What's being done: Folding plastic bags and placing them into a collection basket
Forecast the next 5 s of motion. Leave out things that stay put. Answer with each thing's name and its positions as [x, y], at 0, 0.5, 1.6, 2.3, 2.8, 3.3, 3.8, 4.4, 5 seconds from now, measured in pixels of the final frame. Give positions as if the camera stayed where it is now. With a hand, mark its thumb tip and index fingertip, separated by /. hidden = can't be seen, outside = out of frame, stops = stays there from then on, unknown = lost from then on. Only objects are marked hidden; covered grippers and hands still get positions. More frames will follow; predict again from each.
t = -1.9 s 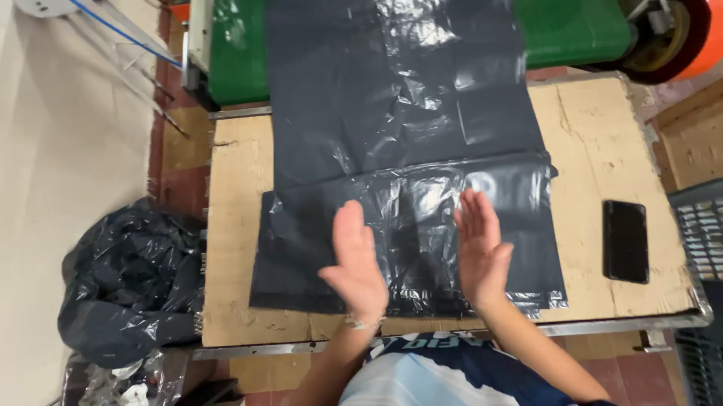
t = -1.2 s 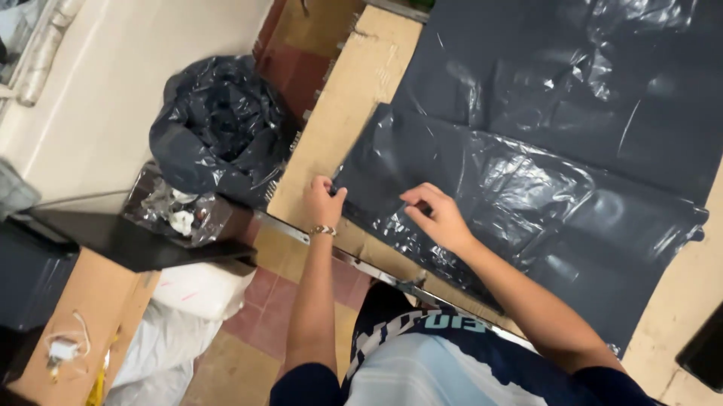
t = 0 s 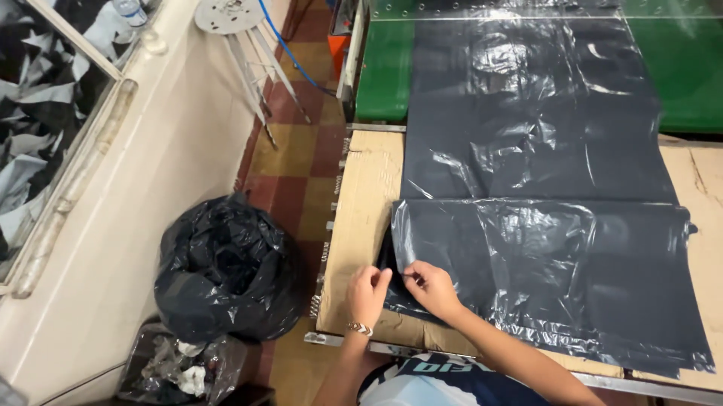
folded black plastic bag: [542, 276] [544, 273] [549, 270] [552, 273] [539, 270] [509, 258] [499, 253] [521, 266] [533, 265]
left hand: [389, 268]/[379, 279] [398, 271]/[395, 268] [396, 261]/[386, 260] [400, 273]/[389, 275] [384, 274]/[380, 295] [390, 283]/[383, 299] [392, 290]/[382, 304] [377, 276]/[382, 291] [382, 290]/[376, 296]
right hand: [406, 279]/[405, 275] [397, 295]/[404, 292] [419, 259]/[418, 260] [404, 250]/[415, 259] [399, 253]/[399, 222] [397, 250]/[396, 221] [397, 250]/[396, 221] [396, 267]/[405, 232] [411, 295]/[420, 289]

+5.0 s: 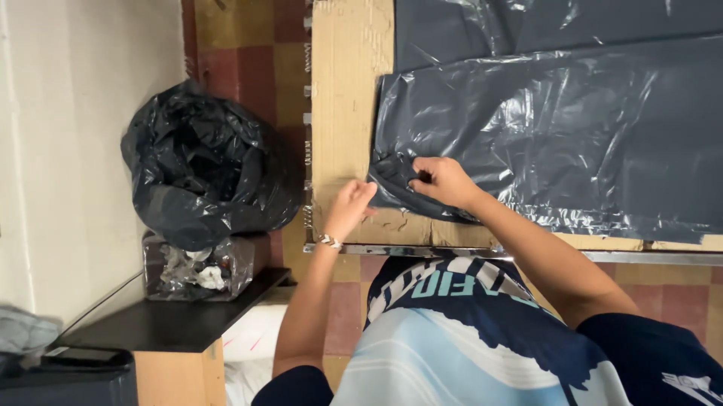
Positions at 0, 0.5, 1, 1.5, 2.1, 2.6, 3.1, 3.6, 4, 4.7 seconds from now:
folded black plastic bag: [559, 141] [566, 141] [570, 146] [566, 151] [567, 149] [543, 146] [543, 148] [540, 142] [562, 146] [568, 141]
left hand: [377, 187]/[371, 192] [383, 189]/[370, 186] [397, 193]/[379, 199] [399, 197]/[383, 177] [380, 200]/[376, 195] [369, 205]/[378, 194] [370, 215]/[371, 218] [370, 205]/[377, 212] [371, 157]/[366, 148] [396, 185]/[391, 179]
right hand: [410, 186]/[420, 179] [498, 123]/[509, 91] [391, 176]/[398, 174] [388, 172]/[406, 174] [377, 148]/[367, 120] [373, 152]/[364, 118] [373, 153]/[362, 119] [383, 147]/[373, 115] [461, 139]/[464, 137] [395, 160]/[408, 160]

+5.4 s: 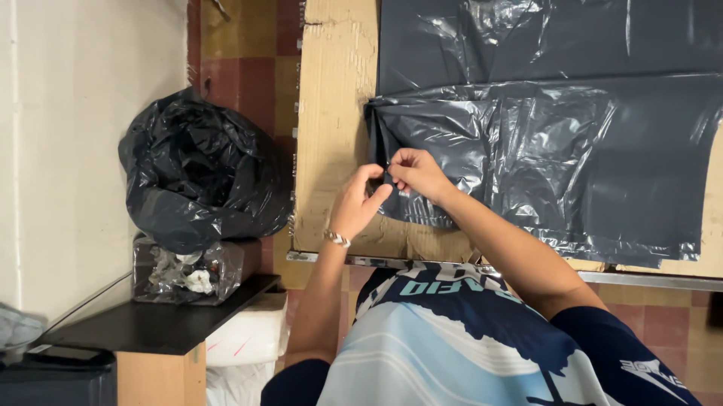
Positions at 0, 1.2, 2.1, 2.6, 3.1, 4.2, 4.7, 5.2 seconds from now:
folded black plastic bag: [542, 164] [536, 169] [530, 167] [498, 232] stops
large black plastic bag: hidden hidden outside [576, 38] [578, 36] [606, 49] [609, 55] [625, 53]
left hand: [388, 186]/[380, 171] [369, 213]/[367, 217] [372, 211]/[364, 219] [414, 145]/[391, 115] [407, 131]/[421, 122] [574, 87]/[581, 74] [557, 241]/[580, 231] [531, 215]/[550, 220]
right hand: [390, 171]/[391, 171] [369, 173]/[363, 138] [509, 34]/outside [493, 125]/[493, 86] outside [647, 118]/[618, 118] [713, 150]/[652, 156] outside/[719, 69]

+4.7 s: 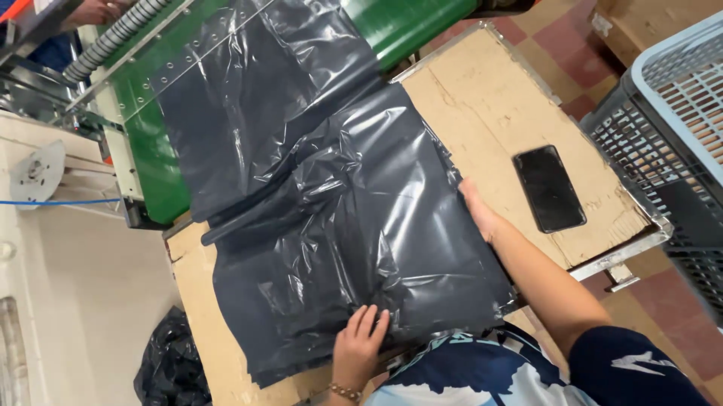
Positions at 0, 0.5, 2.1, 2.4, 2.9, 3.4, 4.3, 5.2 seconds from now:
large black plastic bag: [322, 186] [319, 188] [426, 367] [327, 220] [339, 205] [355, 209] [349, 223] [352, 217]
left hand: [375, 331]/[387, 313] [394, 294]/[416, 287] outside [161, 287]/[177, 268] [276, 343]/[273, 354] [276, 342]/[275, 350] [356, 199]/[333, 176] [279, 188]/[291, 180]
right hand: [459, 185]/[434, 206] [334, 212]/[326, 199] unknown

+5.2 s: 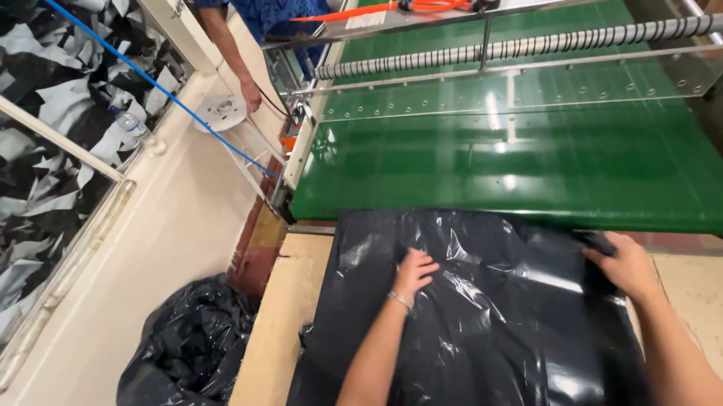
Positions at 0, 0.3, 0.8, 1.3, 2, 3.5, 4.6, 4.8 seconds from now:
large black plastic bag: [469, 333] [471, 348] [486, 372] [494, 339] [483, 342] [481, 344] [484, 401] [482, 401]
left hand: [417, 257]/[429, 255] [323, 253]/[375, 261] [332, 272]/[325, 272] [332, 262]/[338, 251] [344, 255]/[341, 247] [356, 250]/[356, 244] [373, 284]/[370, 261] [371, 296]/[373, 278]
right hand: [587, 257]/[593, 251] [625, 351]/[605, 331] [632, 344]/[617, 338] [606, 230]/[615, 230] [590, 227]/[594, 221] [596, 242]/[599, 234] [560, 311]/[560, 292] [558, 312]/[558, 290]

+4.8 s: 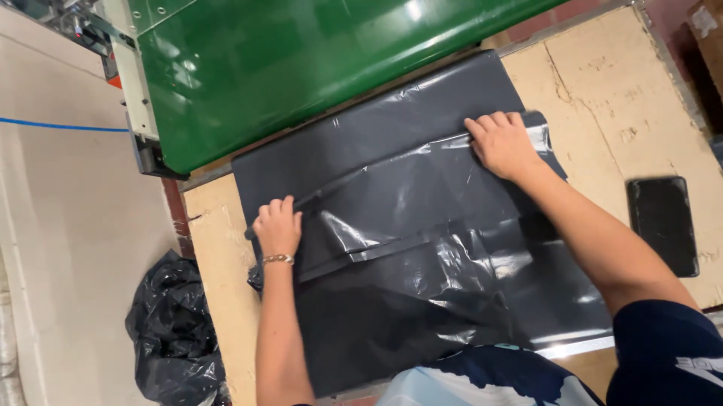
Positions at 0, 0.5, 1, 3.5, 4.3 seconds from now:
large black plastic bag: [429, 254] [418, 247] [423, 262] [415, 273] [433, 268]
left hand: [298, 212]/[290, 195] [264, 231]/[255, 226] [268, 249]/[257, 246] [245, 267]/[244, 264] [441, 289]/[429, 264]
right hand: [472, 144]/[467, 122] [493, 137]/[501, 120] [526, 154]/[522, 133] [549, 149]/[555, 144] [402, 307]/[396, 261]

